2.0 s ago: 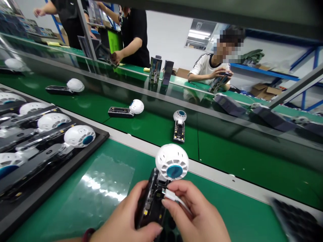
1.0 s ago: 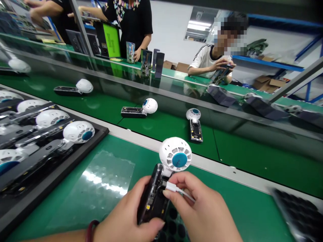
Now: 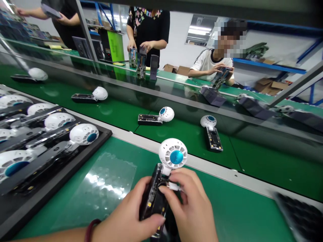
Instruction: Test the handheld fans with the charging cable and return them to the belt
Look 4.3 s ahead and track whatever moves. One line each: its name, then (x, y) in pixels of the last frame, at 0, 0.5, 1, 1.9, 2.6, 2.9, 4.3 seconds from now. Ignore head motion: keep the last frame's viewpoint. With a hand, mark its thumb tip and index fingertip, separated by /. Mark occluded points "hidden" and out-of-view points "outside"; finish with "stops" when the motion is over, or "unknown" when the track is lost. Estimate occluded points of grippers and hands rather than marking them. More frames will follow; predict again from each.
white and black handheld fan: (163, 179) (151, 174) (151, 174) (154, 107) (168, 114) stops
white and black handheld fan: (157, 118) (157, 118) (157, 118) (157, 118) (201, 130) (203, 148) (181, 191)
white charging cable: (174, 187) (171, 188) (165, 190) hidden hidden (196, 211) (202, 194)
left hand: (157, 216)/(158, 182) (149, 175)/(156, 179) (148, 173)/(155, 177) (154, 113)/(152, 113) (195, 135)/(191, 136) (191, 143)/(191, 158) (180, 236)/(176, 191)
right hand: (169, 187)/(168, 183) (174, 188)/(168, 193) (167, 196)/(164, 195) unknown

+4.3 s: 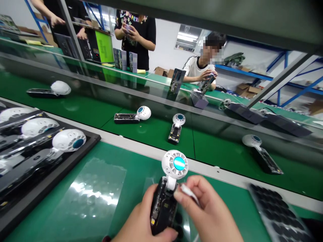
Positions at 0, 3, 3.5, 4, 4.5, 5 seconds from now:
white and black handheld fan: (168, 190) (155, 122) (166, 123) stops
white and black handheld fan: (133, 116) (133, 116) (188, 130) (185, 148) (160, 200) (168, 191)
white charging cable: (187, 190) hidden hidden (185, 211) (203, 221) (187, 181)
left hand: (168, 232)/(165, 191) (148, 123)/(146, 123) (176, 128)/(176, 124) (178, 147)/(176, 162) (169, 207)/(157, 190) (167, 227)/(161, 185)

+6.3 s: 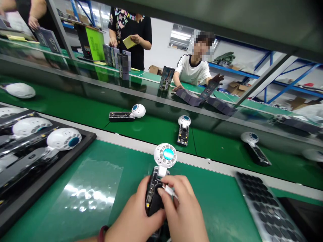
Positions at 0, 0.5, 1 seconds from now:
white and black handheld fan: (159, 179) (154, 182) (156, 185)
white charging cable: (170, 191) (175, 196) (166, 201)
left hand: (166, 205)/(157, 178) (155, 185)/(156, 181) (153, 184)/(157, 183)
right hand: (166, 190)/(161, 183) (178, 193)/(172, 204) (169, 203)/(168, 206)

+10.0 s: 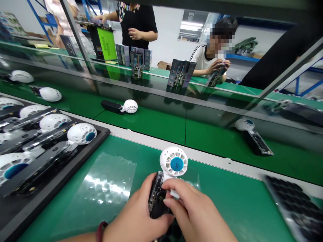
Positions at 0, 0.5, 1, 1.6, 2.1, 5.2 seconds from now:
white and black handheld fan: (165, 182) (166, 183) (166, 182) (164, 182) (160, 185) (166, 108)
white charging cable: (175, 194) (171, 192) (171, 197) (170, 198) (192, 195) hidden
left hand: (166, 211)/(165, 180) (165, 212)/(168, 183) (165, 211)/(166, 182) (169, 207)/(167, 182) (159, 186)/(161, 175) (183, 113)/(182, 112)
right hand: (173, 200)/(161, 192) (174, 200)/(160, 190) (173, 200)/(165, 198) (174, 201)/(167, 203) (191, 193)/(183, 190) unknown

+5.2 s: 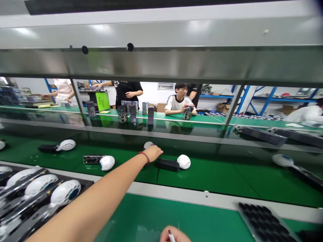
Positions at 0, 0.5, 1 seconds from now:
white and black handheld fan: (175, 164) (192, 178) (142, 240)
left hand: (162, 153)/(161, 152) (188, 180)/(185, 180) outside

